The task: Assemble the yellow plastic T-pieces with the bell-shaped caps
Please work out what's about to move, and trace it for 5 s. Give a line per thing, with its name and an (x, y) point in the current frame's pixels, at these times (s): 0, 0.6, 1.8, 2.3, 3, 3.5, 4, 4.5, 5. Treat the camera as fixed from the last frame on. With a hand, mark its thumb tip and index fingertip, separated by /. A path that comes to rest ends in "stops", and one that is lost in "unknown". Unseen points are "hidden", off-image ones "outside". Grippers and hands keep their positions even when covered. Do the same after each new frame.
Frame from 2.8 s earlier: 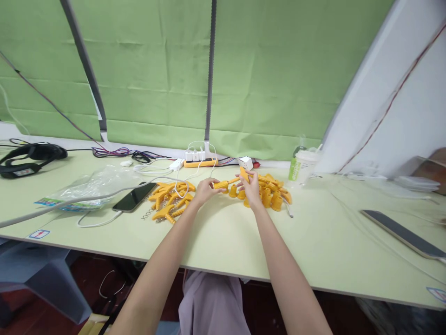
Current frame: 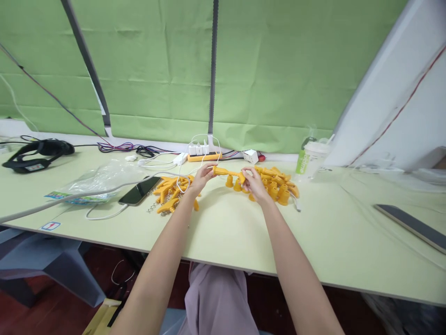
yellow T-piece with metal spiral: (239, 176) (245, 171) (248, 172) (246, 175) (245, 175) (244, 175) stops
yellow bell-shaped cap: (219, 170) (223, 168) (229, 169) (226, 171) (225, 171) (224, 173) stops
left hand: (215, 170)/(217, 165) (221, 168)/(221, 163) (224, 170)/(226, 161) (227, 176)/(227, 169) (225, 176)/(225, 169) (225, 176)/(225, 169) (222, 176)/(222, 166) stops
right hand: (243, 169)/(242, 170) (248, 165)/(247, 179) (252, 163)/(249, 179) (249, 165)/(247, 180) (248, 164)/(245, 179) (248, 165)/(246, 180) (244, 168)/(248, 180) stops

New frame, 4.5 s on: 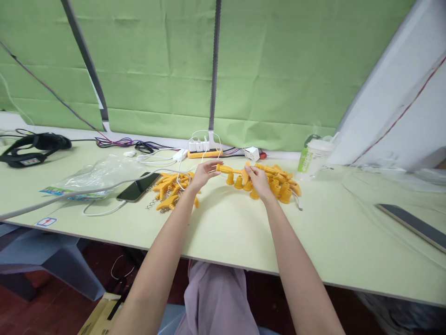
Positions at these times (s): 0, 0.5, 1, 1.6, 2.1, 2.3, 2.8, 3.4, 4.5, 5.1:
yellow T-piece with metal spiral: (242, 172) (242, 173) (243, 173) (252, 166) (279, 171) (287, 172) hidden hidden hidden hidden
yellow bell-shaped cap: (222, 168) (222, 169) (223, 169) (235, 160) (264, 165) (273, 166) hidden hidden hidden hidden
yellow bell-shaped cap: (247, 186) (247, 186) (247, 186) (247, 186) (247, 186) (247, 186) (248, 185) (248, 167) (249, 182) (219, 166)
left hand: (223, 173)/(223, 164) (223, 173)/(223, 164) (224, 173)/(223, 164) (215, 168)/(213, 157) (190, 177)/(189, 175) (188, 177)/(189, 176) (189, 177)/(190, 176) (196, 176)/(196, 175) (251, 185)/(247, 182) (218, 167)/(218, 165)
right hand: (245, 165)/(250, 177) (245, 165)/(250, 177) (245, 165)/(248, 177) (260, 157)/(260, 171) unknown

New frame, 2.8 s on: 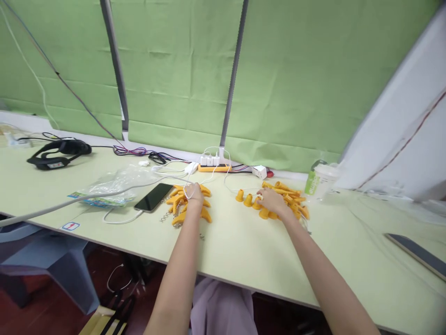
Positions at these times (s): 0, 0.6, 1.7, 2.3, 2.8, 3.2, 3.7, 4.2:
yellow T-piece with metal spiral: hidden hidden (263, 185) (269, 185) (265, 186) (256, 190) (255, 189) (255, 193)
yellow bell-shaped cap: (257, 204) (259, 187) (260, 202) (231, 184) (235, 186) (237, 192) (236, 188) (236, 188)
left hand: (201, 191)/(201, 190) (207, 191)/(207, 190) (262, 206)/(257, 202) (230, 185)/(229, 182) (230, 187)/(224, 186) (234, 192)/(227, 185) stops
right hand: (258, 200)/(256, 195) (262, 187)/(261, 182) (263, 187)/(261, 191) (273, 186)/(270, 187) (270, 187)/(267, 191) (260, 191)/(258, 191) (260, 192)/(256, 186) (262, 191)/(256, 186)

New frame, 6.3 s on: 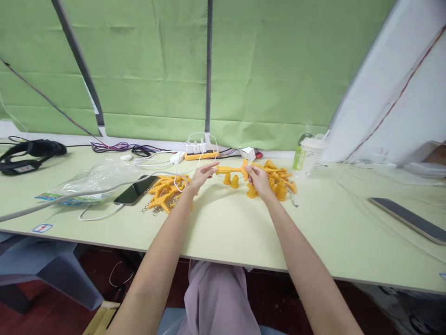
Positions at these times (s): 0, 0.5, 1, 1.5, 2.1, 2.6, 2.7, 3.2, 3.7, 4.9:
yellow T-piece with metal spiral: (242, 169) (244, 169) (243, 170) (242, 170) (241, 170) (241, 170) (241, 170) (241, 170) (240, 171) (287, 168)
yellow bell-shaped cap: (222, 169) (223, 169) (222, 170) (221, 171) (220, 173) (220, 173) (220, 172) (220, 173) (218, 176) (270, 164)
left hand: (218, 169)/(219, 164) (217, 167)/(219, 165) (219, 170)/(218, 167) (218, 167)/(218, 176) (217, 166)/(217, 178) (217, 166)/(216, 178) (217, 166)/(216, 179) (216, 167)/(215, 179) (215, 168)/(215, 183) (192, 188)/(195, 180)
right hand: (245, 166)/(247, 174) (248, 164)/(248, 173) (247, 165)/(248, 174) (246, 165)/(247, 173) (245, 165)/(246, 173) (245, 166)/(246, 174) (245, 166)/(246, 174) (244, 166)/(245, 174) (243, 167)/(244, 175) (291, 161)/(296, 167)

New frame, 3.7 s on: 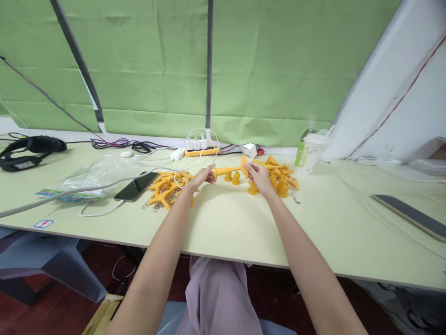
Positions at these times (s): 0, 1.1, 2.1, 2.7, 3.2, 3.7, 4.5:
yellow T-piece with metal spiral: (241, 167) (289, 165) hidden hidden hidden hidden hidden
yellow bell-shaped cap: (219, 172) (272, 161) hidden hidden hidden hidden hidden
yellow T-piece with metal spiral: hidden hidden (252, 152) (270, 157) (255, 159) (247, 161) (245, 164)
yellow bell-shaped cap: (236, 180) (236, 180) (236, 180) (240, 176) (225, 170) (225, 169) (222, 164)
left hand: (216, 164)/(216, 179) (192, 184)/(196, 177) (224, 166)/(225, 161) (241, 178)/(240, 172) (230, 173)/(227, 166) (231, 171)/(224, 168) (217, 160)/(222, 158)
right hand: (245, 163)/(246, 171) (294, 157)/(299, 163) (258, 155)/(258, 153) (274, 157)/(275, 157) (262, 158)/(262, 158) (253, 160)/(253, 160) (247, 165)/(246, 162)

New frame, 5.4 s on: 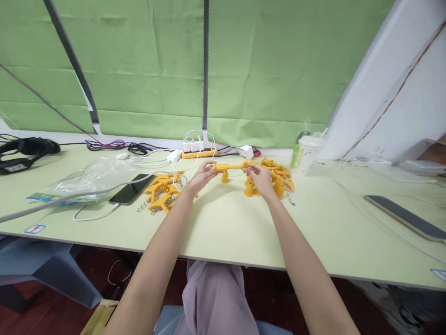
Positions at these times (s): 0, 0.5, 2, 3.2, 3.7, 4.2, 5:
yellow T-piece with metal spiral: (242, 167) (243, 169) (246, 170) (238, 170) (237, 172) (235, 174) (244, 169)
yellow bell-shaped cap: (220, 167) (223, 170) (226, 170) (218, 170) (215, 174) (213, 176) (223, 167)
left hand: (216, 168)/(215, 164) (220, 173)/(218, 167) (225, 175)/(225, 166) (217, 163)/(212, 173) (215, 162)/(212, 179) (214, 166)/(208, 183) (221, 171)/(219, 164)
right hand: (244, 168)/(244, 167) (246, 166)/(245, 169) (249, 163)/(248, 173) (240, 166)/(241, 173) (238, 168)/(238, 173) (236, 170)/(236, 175) (247, 163)/(245, 170)

